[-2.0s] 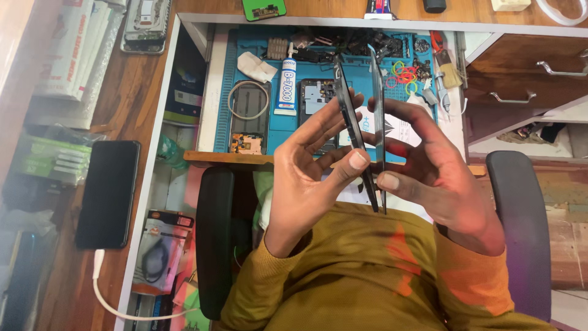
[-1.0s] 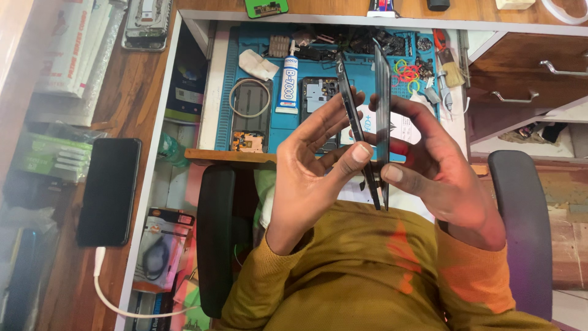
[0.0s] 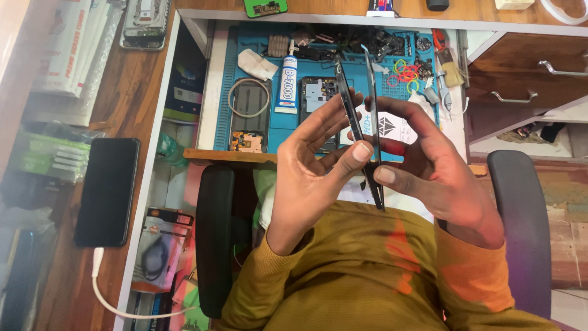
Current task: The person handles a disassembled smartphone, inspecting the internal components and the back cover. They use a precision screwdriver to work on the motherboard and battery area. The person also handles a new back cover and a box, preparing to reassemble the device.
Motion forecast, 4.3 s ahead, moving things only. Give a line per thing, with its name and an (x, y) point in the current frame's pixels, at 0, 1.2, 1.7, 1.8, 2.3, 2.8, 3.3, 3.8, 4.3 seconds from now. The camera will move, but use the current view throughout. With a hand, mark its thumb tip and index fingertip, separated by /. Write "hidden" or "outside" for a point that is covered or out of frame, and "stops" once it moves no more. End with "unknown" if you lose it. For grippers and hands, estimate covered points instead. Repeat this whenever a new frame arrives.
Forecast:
opened smartphone body with battery and motherboard: (356, 129) (337, 121) (334, 123) (333, 122) (341, 127) (345, 130) (337, 130) (343, 140) (354, 142)
black replacement screen with printed film: (375, 126) (346, 119) (344, 118) (343, 117) (348, 122) (352, 125) (348, 127) (347, 140) (354, 142)
left hand: (368, 148)/(346, 97) (348, 135)/(339, 91) (348, 140)/(343, 94) (348, 142)/(342, 98) (355, 154)/(337, 90) (357, 169)/(333, 90) (352, 182)/(345, 103) (371, 170)/(372, 136) (354, 132)/(366, 113)
right hand: (379, 176)/(373, 105) (360, 169)/(351, 94) (359, 173)/(350, 93) (358, 173)/(349, 92) (362, 182)/(358, 98) (354, 191)/(357, 95) (347, 189)/(360, 96) (344, 174)/(384, 109) (349, 178)/(384, 107)

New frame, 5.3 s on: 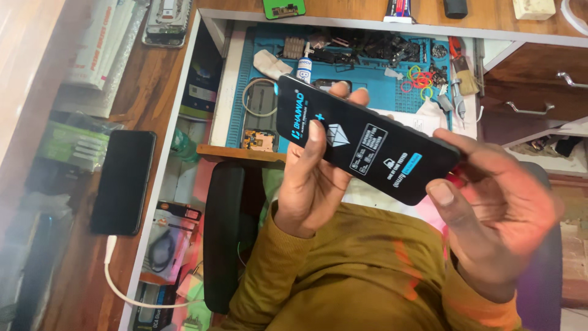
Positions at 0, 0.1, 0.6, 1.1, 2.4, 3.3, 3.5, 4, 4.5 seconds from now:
opened smartphone body with battery and motherboard: (366, 141) (366, 143) (362, 151) (358, 157) (345, 145) (344, 149) (336, 147) (336, 147) (346, 145)
black replacement screen with printed film: (366, 143) (366, 145) (362, 155) (357, 166) hidden hidden hidden hidden hidden
left hand: (314, 123)/(334, 93) (311, 126)/(333, 92) (307, 137)/(330, 106) (302, 161)/(320, 135) (346, 142)/(335, 81) (377, 149)/(334, 85) (373, 149)/(330, 87) (383, 158)/(331, 85) (388, 173)/(369, 114)
right hand: (428, 182)/(452, 140) (429, 180)/(449, 150) (435, 174)/(455, 151) (440, 188)/(458, 166) (379, 212)/(381, 212) (379, 205)/(409, 192) (387, 186)/(402, 189) (386, 187)/(397, 191) (387, 177)/(397, 181)

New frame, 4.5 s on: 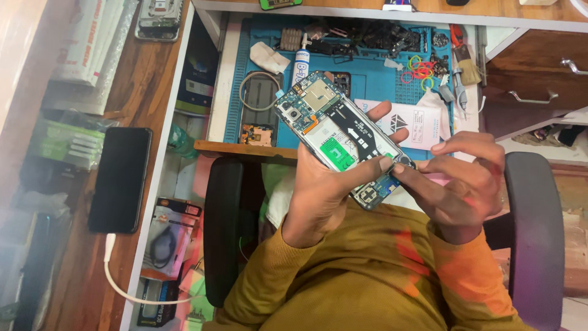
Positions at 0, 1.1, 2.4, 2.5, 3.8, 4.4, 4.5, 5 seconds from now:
opened smartphone body with battery and motherboard: (342, 139) (339, 139) (329, 132) (328, 131) (339, 156) (391, 189) (386, 186) (394, 183)
left hand: (385, 167)/(365, 106) (379, 154)/(351, 96) (378, 146)/(313, 79) (377, 145)/(313, 76) (344, 166)/(341, 130) (353, 190)/(357, 180) (370, 192)/(378, 185) (392, 200)/(403, 172)
right hand: (385, 171)/(394, 176) (386, 161)/(394, 161) (394, 153)/(392, 128) (389, 153)/(393, 129) (406, 186)/(418, 157) (467, 181)/(467, 168) (456, 181)/(468, 161) (417, 210)/(446, 185)

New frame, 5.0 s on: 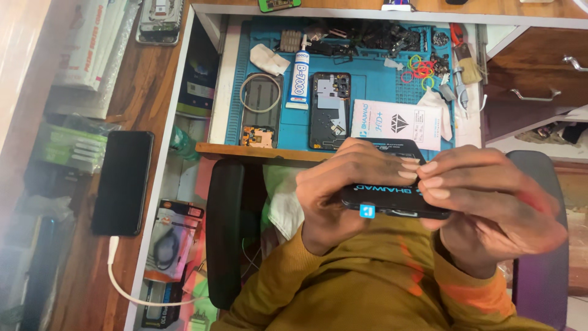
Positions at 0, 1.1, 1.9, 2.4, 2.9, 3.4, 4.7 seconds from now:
opened smartphone body with battery and motherboard: (390, 184) (404, 156) (406, 166) (395, 160) (392, 149) (388, 137) (380, 147)
left hand: (389, 201)/(399, 173) (372, 167)/(369, 136) (381, 181)/(380, 151) (375, 179)/(375, 144) (378, 165)/(374, 131) (376, 151)/(367, 116) (365, 149)/(372, 131)
right hand: (414, 211)/(442, 186) (424, 157)/(434, 140) (438, 156)/(439, 138) (429, 132)/(431, 109) (408, 124)/(406, 112) (415, 125)/(406, 103) (386, 162)/(398, 110)

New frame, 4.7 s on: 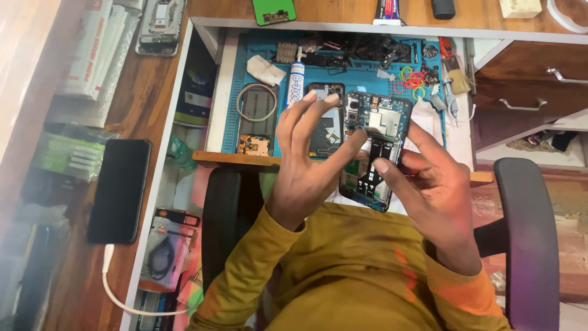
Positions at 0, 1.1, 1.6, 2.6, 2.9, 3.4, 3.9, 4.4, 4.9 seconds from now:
opened smartphone body with battery and motherboard: (374, 150) (391, 128) (386, 135) (386, 144) (384, 145) (384, 152) (356, 157) (350, 155) (350, 153)
left hand: (359, 152)/(366, 135) (369, 178)/(362, 127) (378, 187)/(360, 126) (383, 193)/(363, 137) (382, 195)/(362, 135) (367, 181)/(356, 137) (357, 195)/(336, 119) (359, 199)/(331, 117) (363, 192)/(334, 111)
right hand: (380, 164)/(390, 115) (403, 131)/(411, 90) (406, 123)/(404, 96) (391, 133)/(404, 91) (390, 130)/(398, 94) (389, 132)/(389, 94) (363, 143)/(386, 102) (359, 163)/(356, 146) (363, 164)/(355, 141)

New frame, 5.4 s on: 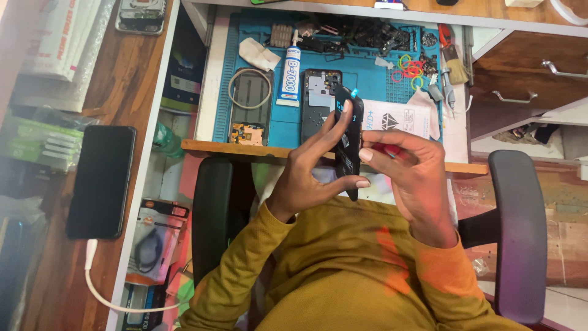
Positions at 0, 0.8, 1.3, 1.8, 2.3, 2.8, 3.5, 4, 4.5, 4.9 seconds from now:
opened smartphone body with battery and motherboard: (352, 143) (353, 143) (353, 145) (351, 145) (352, 145) (352, 145) (351, 145) (350, 144) (346, 146) (322, 141)
left hand: (366, 186)/(347, 110) (368, 188)/(353, 112) (369, 188)/(352, 110) (368, 188)/(350, 113) (366, 188)/(349, 117) (366, 188)/(349, 117) (365, 187)/(348, 115) (366, 186)/(350, 114) (364, 180)/(334, 112) (336, 163)/(303, 97)
right hand: (366, 156)/(368, 134) (368, 157)/(369, 139) (367, 156)/(369, 139) (366, 157)/(369, 140) (364, 158)/(367, 141) (363, 158)/(367, 141) (364, 158)/(366, 140) (363, 157)/(365, 141) (365, 160)/(367, 137) (363, 156)/(346, 142)

